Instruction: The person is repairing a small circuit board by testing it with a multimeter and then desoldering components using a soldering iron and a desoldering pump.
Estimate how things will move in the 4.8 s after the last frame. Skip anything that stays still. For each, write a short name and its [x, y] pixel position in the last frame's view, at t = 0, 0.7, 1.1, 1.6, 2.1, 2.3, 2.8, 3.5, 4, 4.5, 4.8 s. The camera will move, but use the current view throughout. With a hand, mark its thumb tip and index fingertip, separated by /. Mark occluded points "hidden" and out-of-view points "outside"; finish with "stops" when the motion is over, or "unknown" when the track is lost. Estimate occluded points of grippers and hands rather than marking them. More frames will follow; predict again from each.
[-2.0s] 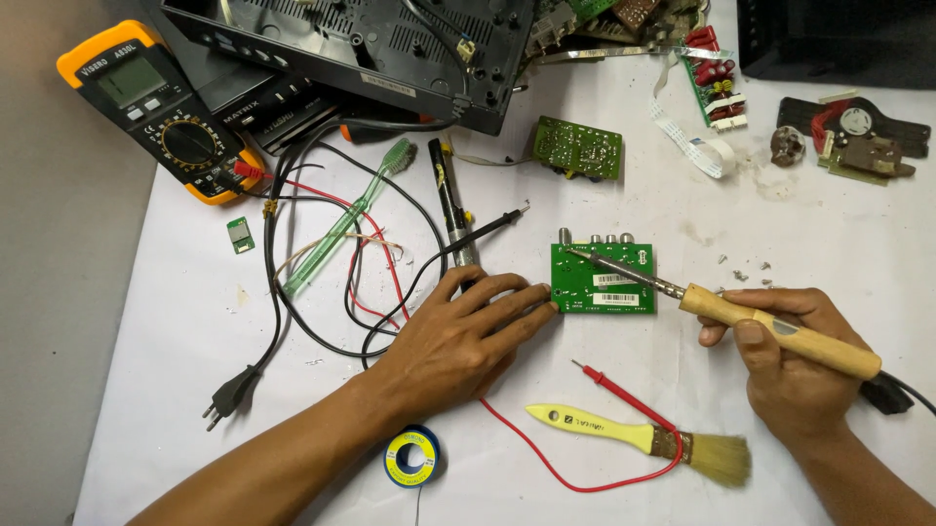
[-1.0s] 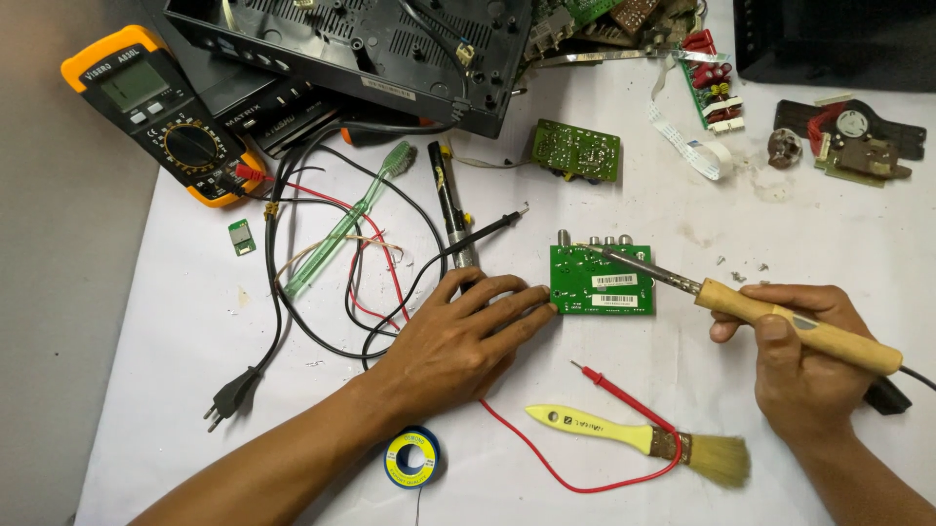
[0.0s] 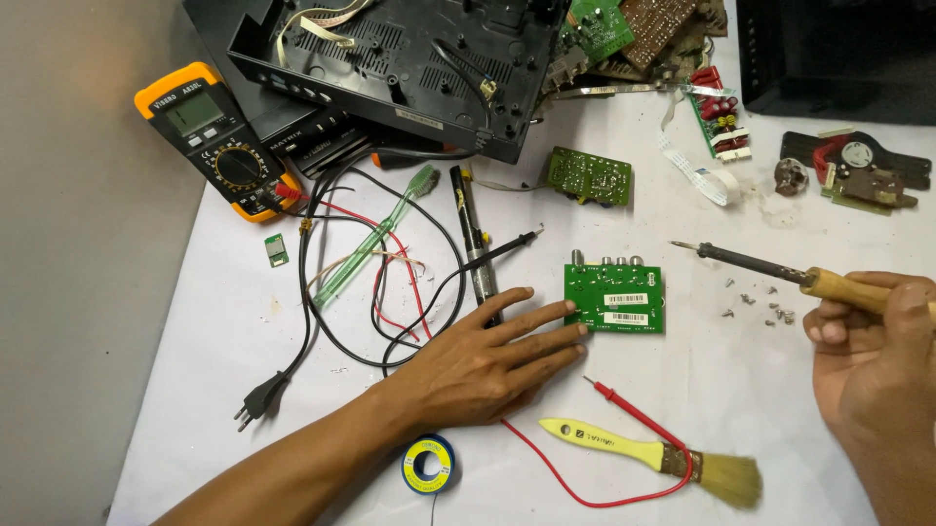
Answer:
soldering iron with wooden handle: [841, 289] [845, 290] [845, 291] [838, 295] [809, 315] [804, 325] [790, 332] [782, 340] [778, 341] stops
right hand: [906, 282]/[859, 287] [907, 282]/[857, 289] [910, 278]/[861, 293] [888, 293]/[859, 295] [832, 316]/[836, 317] [831, 321]/[836, 327] [819, 327]/[821, 331] [814, 334]/[817, 337] [806, 336]/[812, 339] [802, 337]/[809, 337] [795, 343]/[805, 342]

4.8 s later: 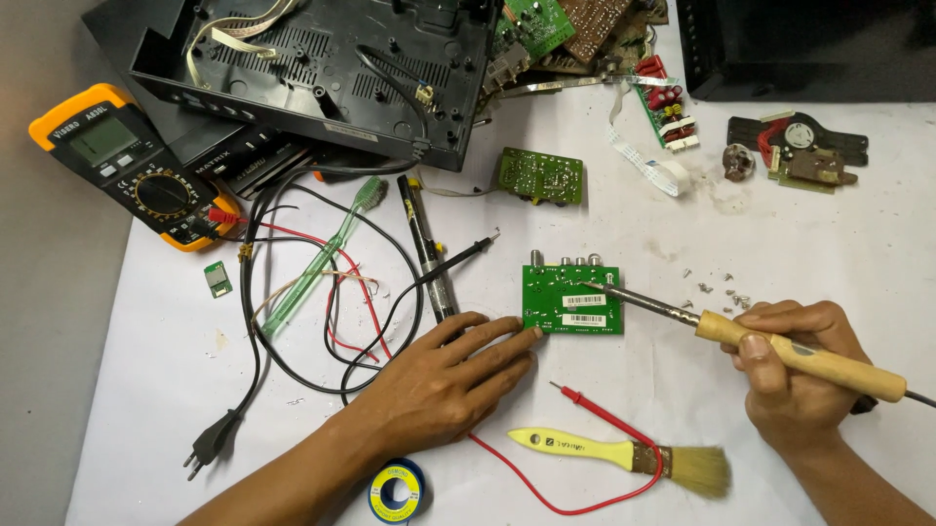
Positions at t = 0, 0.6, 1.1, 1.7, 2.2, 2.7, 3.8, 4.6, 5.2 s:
soldering iron with wooden handle: [734, 335] [729, 344] [725, 349] [730, 353] [762, 335] [770, 326] [757, 326] [736, 330] [724, 330]
right hand: [752, 330]/[762, 327] [746, 344]/[759, 335] [741, 354]/[758, 342] [748, 357]/[760, 346] [789, 337]/[800, 330] [800, 328]/[803, 323] [781, 326]/[790, 320] [758, 331]/[763, 323] [743, 331]/[753, 321]

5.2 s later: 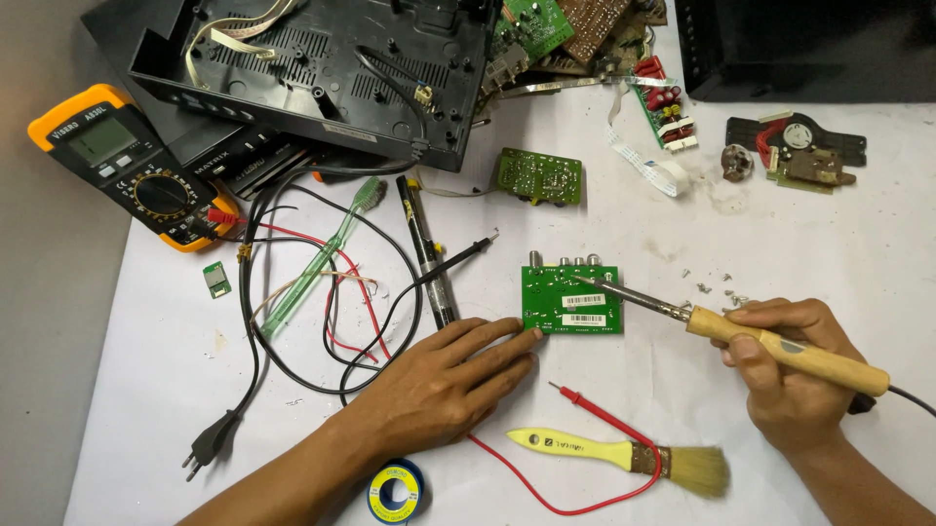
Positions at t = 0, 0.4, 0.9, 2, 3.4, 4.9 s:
soldering iron with wooden handle: [722, 330] [720, 333] [718, 335] [718, 335] [714, 333] [755, 317]
right hand: [742, 331]/[752, 321] [740, 332]/[749, 323] [734, 337]/[746, 328] [731, 337]/[746, 329] [729, 337]/[745, 328] [793, 304]/[775, 311]

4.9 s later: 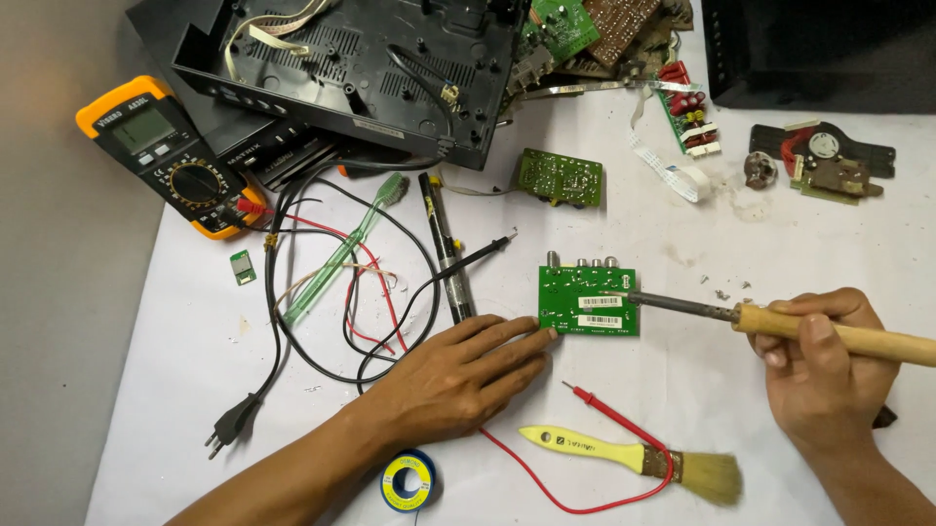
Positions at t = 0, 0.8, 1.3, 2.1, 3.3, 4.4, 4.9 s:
soldering iron with wooden handle: [772, 323] [759, 327] [792, 313] [804, 308] [836, 293] [814, 296] [810, 302]
green circuit board with barcode stickers and metal jacks: [589, 300] [589, 300] [589, 300] [589, 300] [608, 317] [554, 297] [559, 305]
left hand: [519, 371]/[543, 359] [518, 377]/[541, 363] [520, 377]/[541, 363] [549, 338]/[541, 273] [557, 357]/[550, 332] [506, 367]/[558, 277] [507, 371]/[563, 277]
right hand: [812, 311]/[793, 318] [792, 315]/[781, 320] [831, 305]/[818, 309] [845, 304]/[829, 304] [836, 342]/[835, 310] [818, 343]/[812, 311] [813, 350]/[803, 315]

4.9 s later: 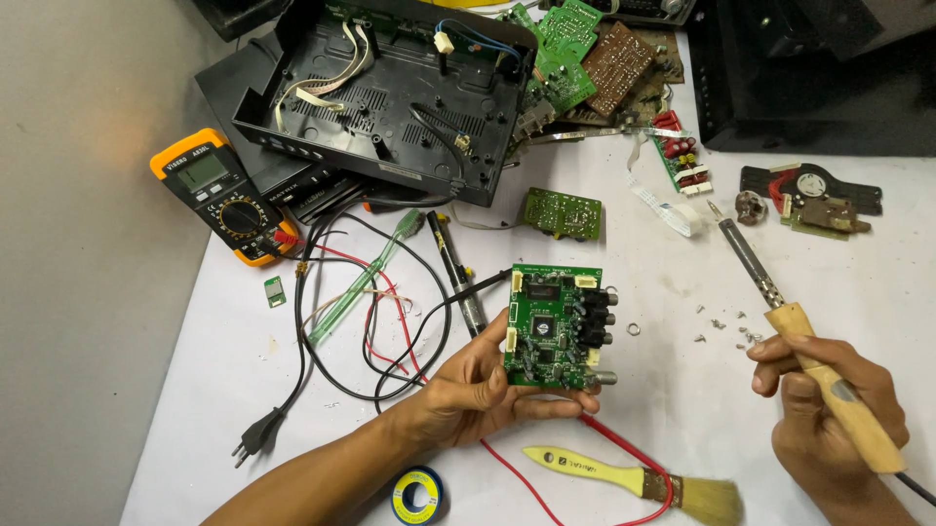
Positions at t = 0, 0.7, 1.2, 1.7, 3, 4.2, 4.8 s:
green circuit board with barcode stickers and metal jacks: [556, 327] [557, 330] [560, 332] [560, 334] [568, 347] [572, 350] [565, 352]
left hand: [507, 384]/[562, 304] [508, 383]/[559, 301] [508, 383]/[554, 299] [509, 384]/[555, 306] [516, 396]/[557, 316] [518, 402]/[561, 319] [510, 398]/[561, 324]

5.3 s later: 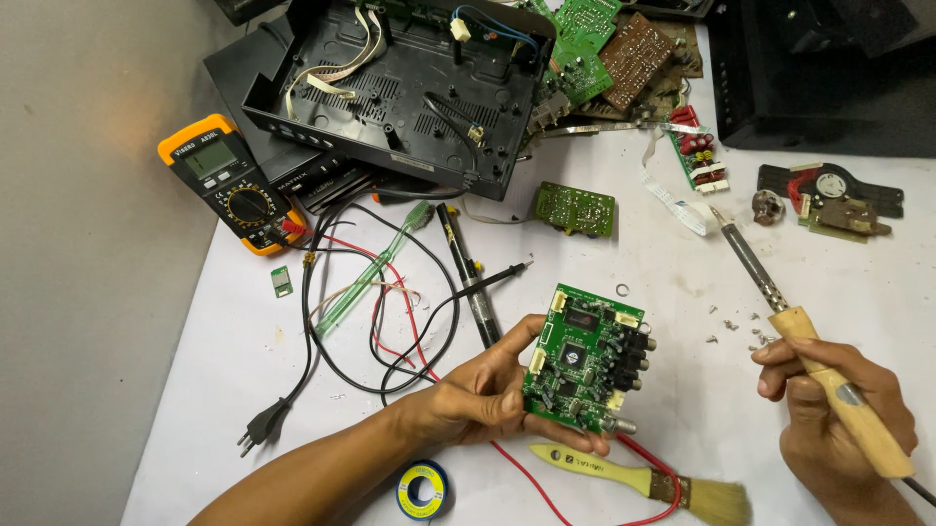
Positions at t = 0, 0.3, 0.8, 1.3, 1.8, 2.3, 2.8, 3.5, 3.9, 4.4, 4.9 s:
green circuit board with barcode stickers and metal jacks: [584, 359] [588, 336] [569, 303] [572, 304] [572, 304] [574, 305] [578, 309] [578, 309] [582, 313] stops
left hand: [524, 409]/[582, 333] [552, 395]/[562, 311] [535, 352]/[503, 301] [534, 350]/[495, 300] [534, 349]/[496, 301] [534, 352]/[488, 299] [537, 353]/[476, 299] [536, 351]/[481, 313] [541, 355]/[523, 278] [555, 350]/[539, 305] [421, 276]/[420, 261]

